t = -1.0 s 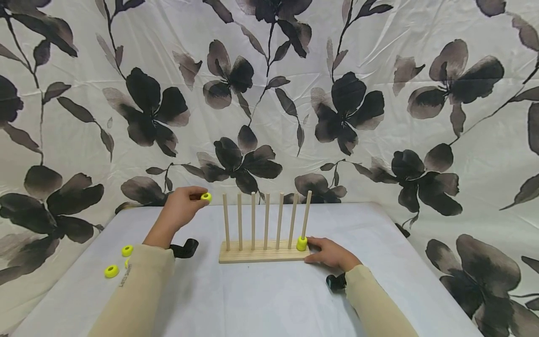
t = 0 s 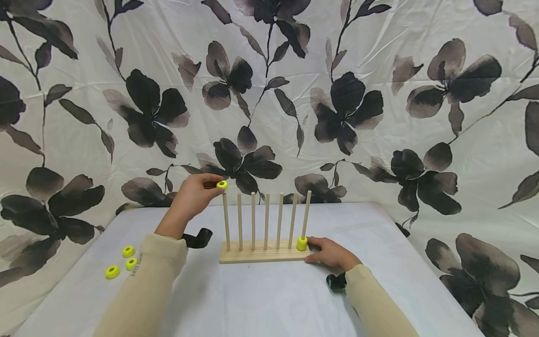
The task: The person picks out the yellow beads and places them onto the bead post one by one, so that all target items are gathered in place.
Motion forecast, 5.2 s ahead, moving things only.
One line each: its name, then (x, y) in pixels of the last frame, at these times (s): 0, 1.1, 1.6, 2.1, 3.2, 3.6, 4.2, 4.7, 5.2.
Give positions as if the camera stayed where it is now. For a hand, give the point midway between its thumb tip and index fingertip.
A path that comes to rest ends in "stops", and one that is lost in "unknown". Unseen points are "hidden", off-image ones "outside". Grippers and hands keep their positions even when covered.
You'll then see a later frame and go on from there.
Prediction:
yellow bead: (222, 185) (255, 184) (267, 185) (277, 186) (295, 187) (302, 188) (308, 188) stops
left hand: (217, 184) (249, 183) (260, 184) (271, 185) (289, 187) (296, 187) (302, 187) stops

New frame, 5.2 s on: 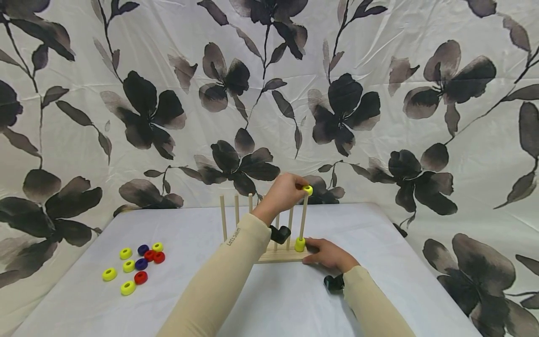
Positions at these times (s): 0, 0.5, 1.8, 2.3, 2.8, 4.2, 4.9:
yellow bead: (308, 191) (302, 229) (301, 237) stops
left hand: (300, 189) (300, 189) (254, 179) (228, 180) (207, 186) (166, 214) (162, 228)

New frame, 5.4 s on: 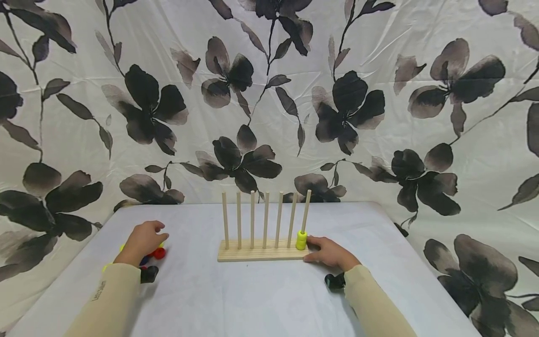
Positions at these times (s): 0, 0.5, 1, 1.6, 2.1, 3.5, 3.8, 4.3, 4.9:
yellow bead: (162, 244) hidden hidden hidden (167, 232) (180, 220) (185, 216) (196, 209) (211, 196)
left hand: (159, 231) (157, 235) (155, 239) (157, 240) (163, 233) (179, 218) (183, 213) (193, 207) (206, 195)

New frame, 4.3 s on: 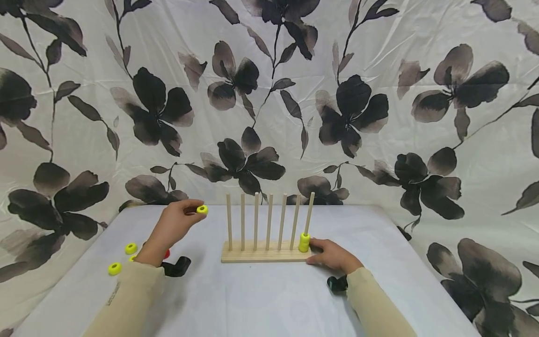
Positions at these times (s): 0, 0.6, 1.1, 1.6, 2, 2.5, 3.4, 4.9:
yellow bead: (202, 210) (215, 197) (224, 191) (238, 187) (248, 187) (257, 183) (277, 180) (307, 187)
left hand: (198, 207) (211, 195) (220, 191) (233, 186) (242, 185) (251, 182) (272, 179) (300, 185)

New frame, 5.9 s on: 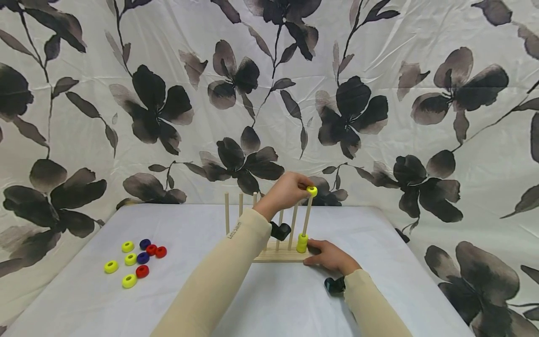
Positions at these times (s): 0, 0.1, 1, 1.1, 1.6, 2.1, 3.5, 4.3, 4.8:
yellow bead: (312, 191) (312, 193) (304, 233) stops
left hand: (304, 189) (305, 189) (296, 186) (294, 186) (279, 184) (256, 183) (192, 206) (164, 229) (148, 241)

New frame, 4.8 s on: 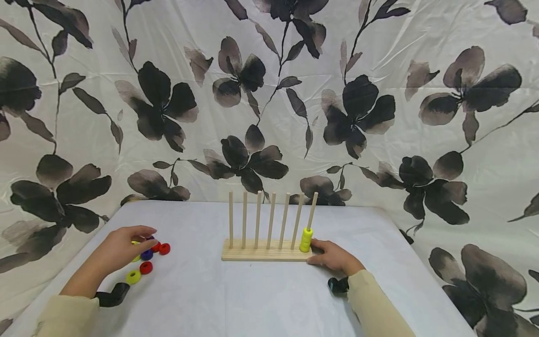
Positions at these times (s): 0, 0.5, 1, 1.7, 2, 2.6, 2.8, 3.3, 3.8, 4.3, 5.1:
yellow bead: (133, 277) (133, 277) (133, 277) (134, 276) (134, 271) (150, 259) (160, 257) (181, 251) (202, 246) (221, 242) (248, 235)
left hand: (153, 238) (141, 257) (133, 272) (132, 278) (134, 271) (149, 257) (157, 255) (177, 250) (197, 244) (215, 240) (239, 233)

